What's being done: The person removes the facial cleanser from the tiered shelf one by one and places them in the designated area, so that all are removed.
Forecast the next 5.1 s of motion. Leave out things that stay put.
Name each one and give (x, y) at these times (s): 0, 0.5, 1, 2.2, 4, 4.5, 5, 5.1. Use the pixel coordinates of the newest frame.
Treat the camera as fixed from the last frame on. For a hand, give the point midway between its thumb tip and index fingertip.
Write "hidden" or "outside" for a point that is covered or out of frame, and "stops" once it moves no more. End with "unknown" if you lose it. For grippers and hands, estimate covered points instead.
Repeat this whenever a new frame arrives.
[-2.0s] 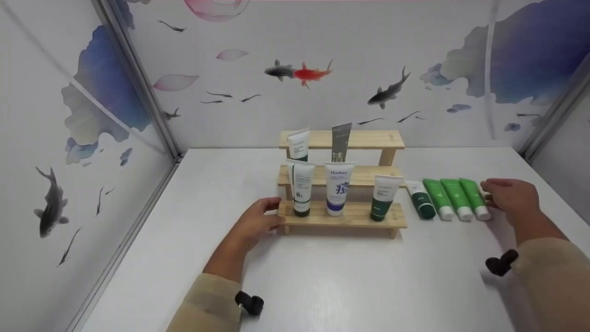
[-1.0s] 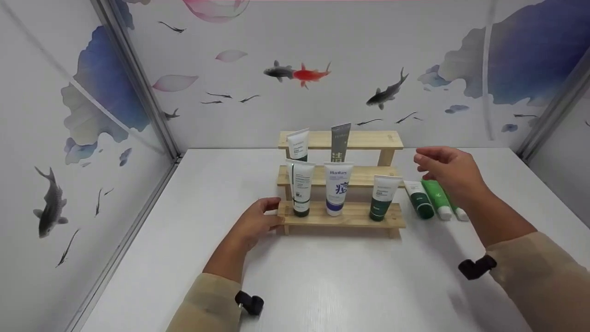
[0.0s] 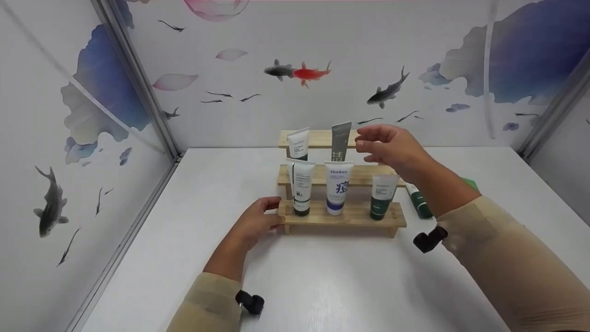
gray cleanser tube: (340, 145) (340, 145) (340, 145) (409, 146) hidden hidden (495, 200) (495, 200)
right hand: (360, 141) (361, 141) (354, 134) (422, 136) unknown

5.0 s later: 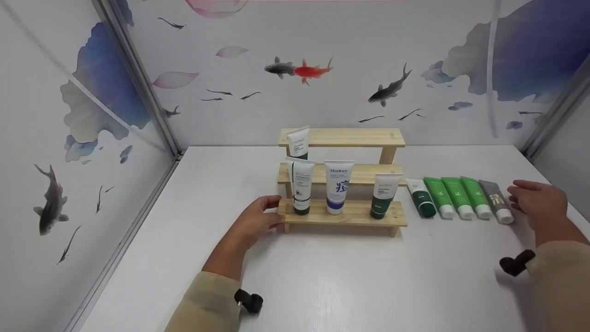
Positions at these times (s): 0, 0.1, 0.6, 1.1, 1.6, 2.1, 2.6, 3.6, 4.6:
right hand: (513, 185) (515, 184) (501, 178) (481, 168) (451, 155) (416, 145) (370, 135) (319, 129) (319, 132)

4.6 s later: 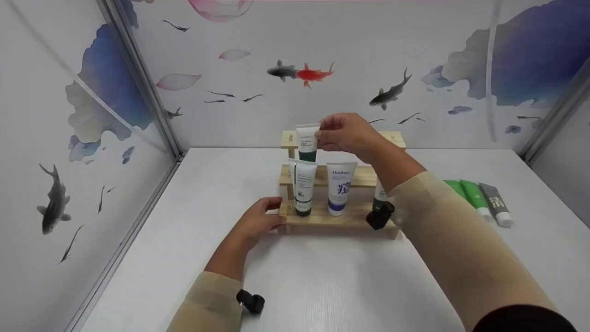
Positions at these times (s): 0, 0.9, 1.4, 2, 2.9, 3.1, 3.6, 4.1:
white and dark green tube: (307, 146) (384, 142) (423, 149) (436, 181) (431, 227) (433, 234) (431, 239) (433, 243)
right hand: (321, 135) (400, 127) (442, 139) (455, 168) (436, 206) (436, 213) (434, 217) (435, 221)

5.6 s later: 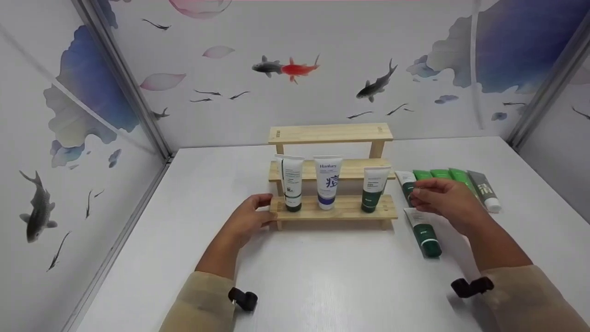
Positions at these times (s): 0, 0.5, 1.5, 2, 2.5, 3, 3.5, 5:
white and dark green tube: (373, 190) (373, 190) (373, 191) (407, 188) (443, 194) (451, 204) (451, 222) (448, 233)
right hand: (416, 189) (387, 190) (385, 182) (420, 179) (455, 186) (459, 196) (459, 210) (452, 218)

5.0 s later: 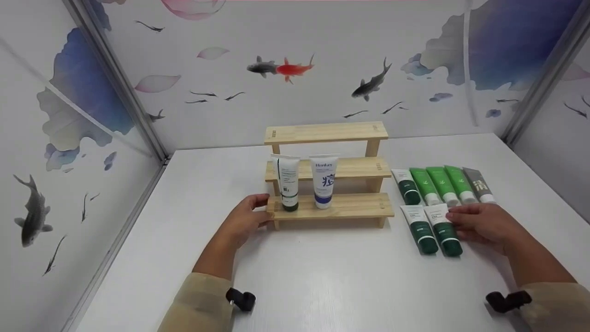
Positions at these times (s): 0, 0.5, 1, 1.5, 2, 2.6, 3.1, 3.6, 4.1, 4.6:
white and blue tube: (324, 182) (324, 182) (324, 182) (324, 182) (324, 182) (323, 181) (324, 181) (353, 180) (415, 180) (463, 193)
right hand: (448, 215) (449, 214) (431, 195) (382, 188) (352, 176) (335, 173) (336, 173) (363, 171) (427, 170) (473, 182)

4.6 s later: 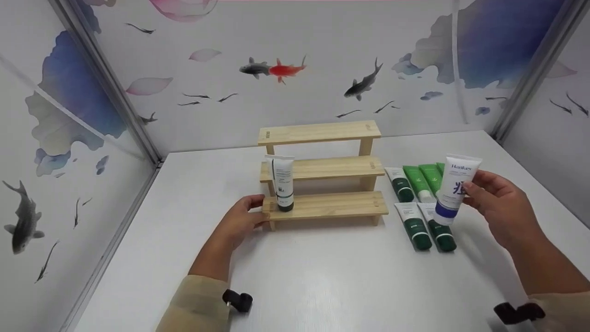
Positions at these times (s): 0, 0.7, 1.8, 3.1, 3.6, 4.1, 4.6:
white and blue tube: (454, 189) (473, 213) (467, 231) stops
right hand: (464, 178) (479, 198) (473, 212) (460, 196) (420, 190) (376, 191) (339, 195)

